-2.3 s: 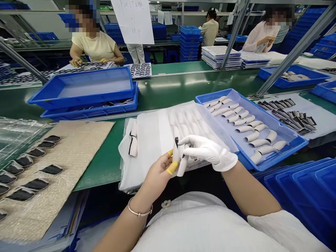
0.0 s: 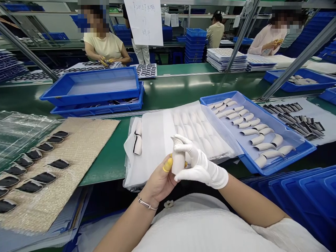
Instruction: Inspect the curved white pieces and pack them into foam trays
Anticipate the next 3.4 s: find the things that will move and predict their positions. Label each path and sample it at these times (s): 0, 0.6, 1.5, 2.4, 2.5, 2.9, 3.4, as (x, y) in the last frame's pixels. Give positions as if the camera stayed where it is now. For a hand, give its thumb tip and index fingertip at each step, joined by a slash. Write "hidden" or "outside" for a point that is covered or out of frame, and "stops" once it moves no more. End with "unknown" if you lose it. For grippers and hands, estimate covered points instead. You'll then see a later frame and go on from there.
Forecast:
pair of curved white shell halves: (178, 157) (183, 162) (183, 162) (180, 165) (180, 164) (180, 163) (175, 164)
left hand: (172, 157)/(180, 158) (179, 162)/(180, 161) (178, 160)/(179, 161) (175, 161)/(182, 164) (175, 162)/(182, 164) (177, 161)/(179, 161) (168, 160)/(182, 165)
right hand: (176, 179)/(174, 149) (185, 141)/(185, 142) (182, 144)/(185, 151) (180, 146)/(177, 146) (182, 144)/(178, 146) (177, 150)/(176, 145) (183, 144)/(179, 147)

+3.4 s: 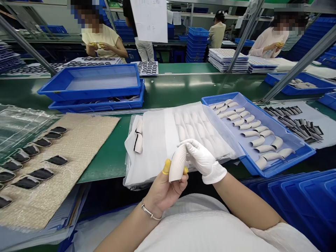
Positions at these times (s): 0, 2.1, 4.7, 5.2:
pair of curved white shell halves: (177, 163) hidden hidden (139, 164)
left hand: (171, 159)/(185, 165) (124, 179)/(124, 169) unknown

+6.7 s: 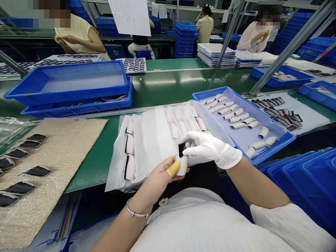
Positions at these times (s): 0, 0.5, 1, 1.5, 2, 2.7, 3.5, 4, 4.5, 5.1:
pair of curved white shell halves: (183, 158) (179, 154) (176, 157) (177, 156) (178, 156) (178, 157) (174, 154) (172, 155) (178, 158) (180, 157)
left hand: (181, 160)/(187, 159) (183, 162)/(183, 164) (171, 151)/(181, 153) (177, 156)/(179, 164) (176, 155)/(177, 164) (186, 159)/(185, 154) (174, 156)/(182, 158) (164, 155)/(178, 156) (171, 160)/(181, 159) (177, 158)/(180, 156)
right hand: (183, 153)/(179, 144) (175, 170)/(174, 137) (172, 174)/(169, 141) (175, 174)/(167, 140) (175, 176)/(168, 140) (173, 179)/(168, 142) (172, 174)/(164, 137) (169, 178)/(164, 142) (187, 130)/(184, 125) (176, 149)/(180, 144)

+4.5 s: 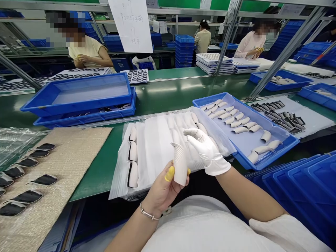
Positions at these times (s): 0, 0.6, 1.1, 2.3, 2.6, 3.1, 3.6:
left hand: (173, 166)/(183, 165) (179, 164)/(182, 162) (181, 166)/(180, 163) (172, 162)/(182, 165) (176, 162)/(182, 164) (170, 157)/(179, 161) (169, 165)/(184, 171)
right hand: (188, 136)/(185, 132) (178, 155)/(182, 150) (184, 142)/(187, 152) (181, 147)/(178, 145) (178, 150)/(177, 145) (173, 184)/(176, 142) (182, 149)/(179, 154)

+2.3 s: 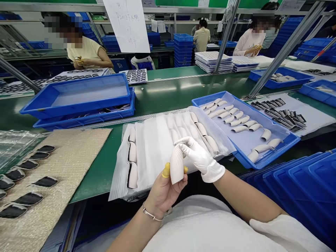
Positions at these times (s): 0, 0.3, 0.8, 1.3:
right hand: (179, 147)/(177, 145) (177, 150)/(176, 145) (172, 185)/(174, 143) (181, 150)/(178, 154)

